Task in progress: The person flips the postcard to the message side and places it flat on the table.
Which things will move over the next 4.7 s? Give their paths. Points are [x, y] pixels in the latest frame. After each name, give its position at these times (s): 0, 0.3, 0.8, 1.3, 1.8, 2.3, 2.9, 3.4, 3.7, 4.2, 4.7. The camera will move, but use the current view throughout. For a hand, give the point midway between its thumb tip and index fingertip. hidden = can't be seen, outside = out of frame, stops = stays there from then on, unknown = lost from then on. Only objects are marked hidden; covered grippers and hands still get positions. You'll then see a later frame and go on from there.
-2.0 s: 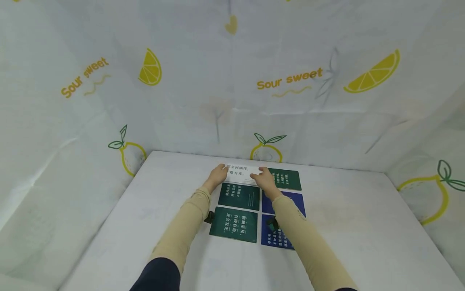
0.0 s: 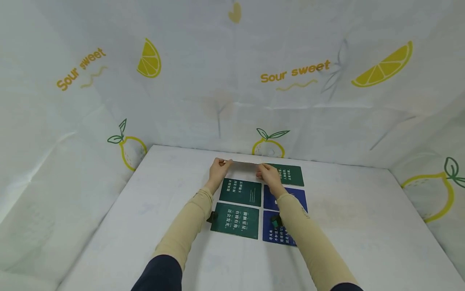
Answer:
left hand: [234, 160] [234, 166] [235, 173] [233, 169] [262, 166] [272, 163] [268, 164] [269, 170] [268, 170] [268, 168] [269, 163]
right hand: [264, 164] [263, 171] [263, 180] [267, 175] [300, 166] [311, 174] [312, 175] [310, 173] [310, 173] [311, 171] [312, 169]

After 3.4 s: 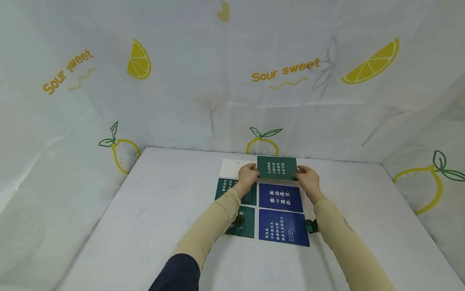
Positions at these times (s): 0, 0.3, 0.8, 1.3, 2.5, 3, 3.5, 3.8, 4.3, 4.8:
left hand: [263, 169] [262, 168] [262, 167] [263, 161] [267, 176] [267, 178] [267, 180] [267, 179] [270, 176] [257, 175]
right hand: [304, 171] [303, 170] [305, 168] [306, 167] [303, 175] [302, 177] [301, 178] [302, 177] [300, 176] [281, 173]

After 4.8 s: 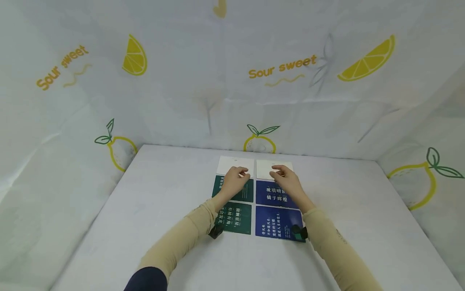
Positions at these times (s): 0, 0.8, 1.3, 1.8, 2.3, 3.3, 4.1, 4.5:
green postcard with white back: [239, 192] [235, 189] [235, 188] [235, 186] [235, 187] [236, 182] [232, 185] [232, 188]
left hand: [254, 173] [232, 185] [227, 183] [222, 185] [220, 183] [219, 178] [221, 183] [222, 186]
right hand: [278, 170] [256, 187] [256, 186] [259, 185] [262, 187] [264, 180] [256, 188] [254, 192]

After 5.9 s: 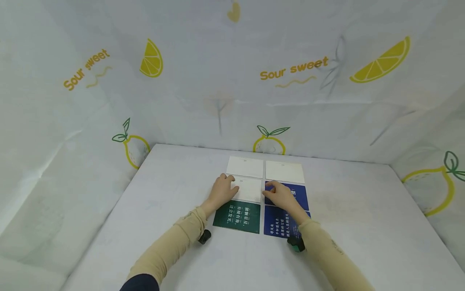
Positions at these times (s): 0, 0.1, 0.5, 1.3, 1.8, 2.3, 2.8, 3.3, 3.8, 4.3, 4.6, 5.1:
blue postcard with large characters: [292, 193] [292, 193] [292, 193] [288, 197] [289, 196] [287, 193] [287, 191] [289, 189] [291, 183] [289, 186] [289, 189] [287, 194]
left hand: [242, 185] [247, 185] [271, 187] [275, 188] [277, 189] [276, 190] [271, 189] [272, 183] [273, 180] [275, 186] [277, 192] [276, 196]
right hand: [271, 189] [276, 189] [299, 190] [310, 192] [314, 192] [314, 193] [315, 192] [318, 186] [321, 186] [318, 189] [315, 192] [314, 198]

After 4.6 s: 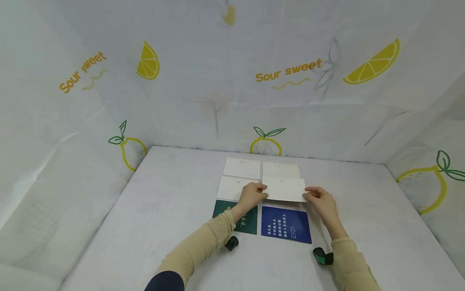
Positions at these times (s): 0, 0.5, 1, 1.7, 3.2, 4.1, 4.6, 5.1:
green postcard with white back: [242, 221] [242, 221] [242, 221] [242, 221] [234, 217] [234, 207] [237, 203] [238, 198]
left hand: [274, 192] [273, 196] [272, 199] [274, 196] [226, 208] [219, 204] [221, 198] [220, 193]
right hand: [311, 192] [310, 198] [310, 200] [305, 194] [262, 214] [263, 214] [265, 204] [268, 199]

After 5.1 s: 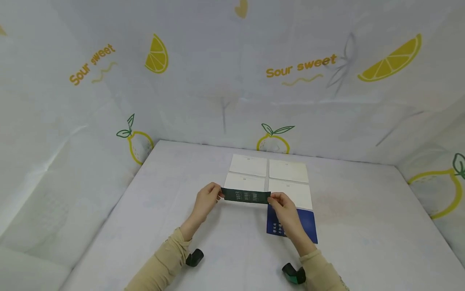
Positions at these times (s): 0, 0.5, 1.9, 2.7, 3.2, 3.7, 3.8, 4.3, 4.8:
green postcard with white back: [246, 196] [244, 200] [241, 212] stops
blue postcard with small text: [303, 224] [303, 224] [303, 224] [303, 224] [303, 224] [293, 224] [294, 224] [293, 223] [293, 219]
left hand: [226, 190] [230, 195] [226, 209] [237, 204] [270, 214] [279, 216] [280, 216] [276, 216] [275, 213]
right hand: [275, 198] [272, 201] [261, 220] [272, 211] [303, 210] [318, 219] [319, 219] [322, 226] [324, 220]

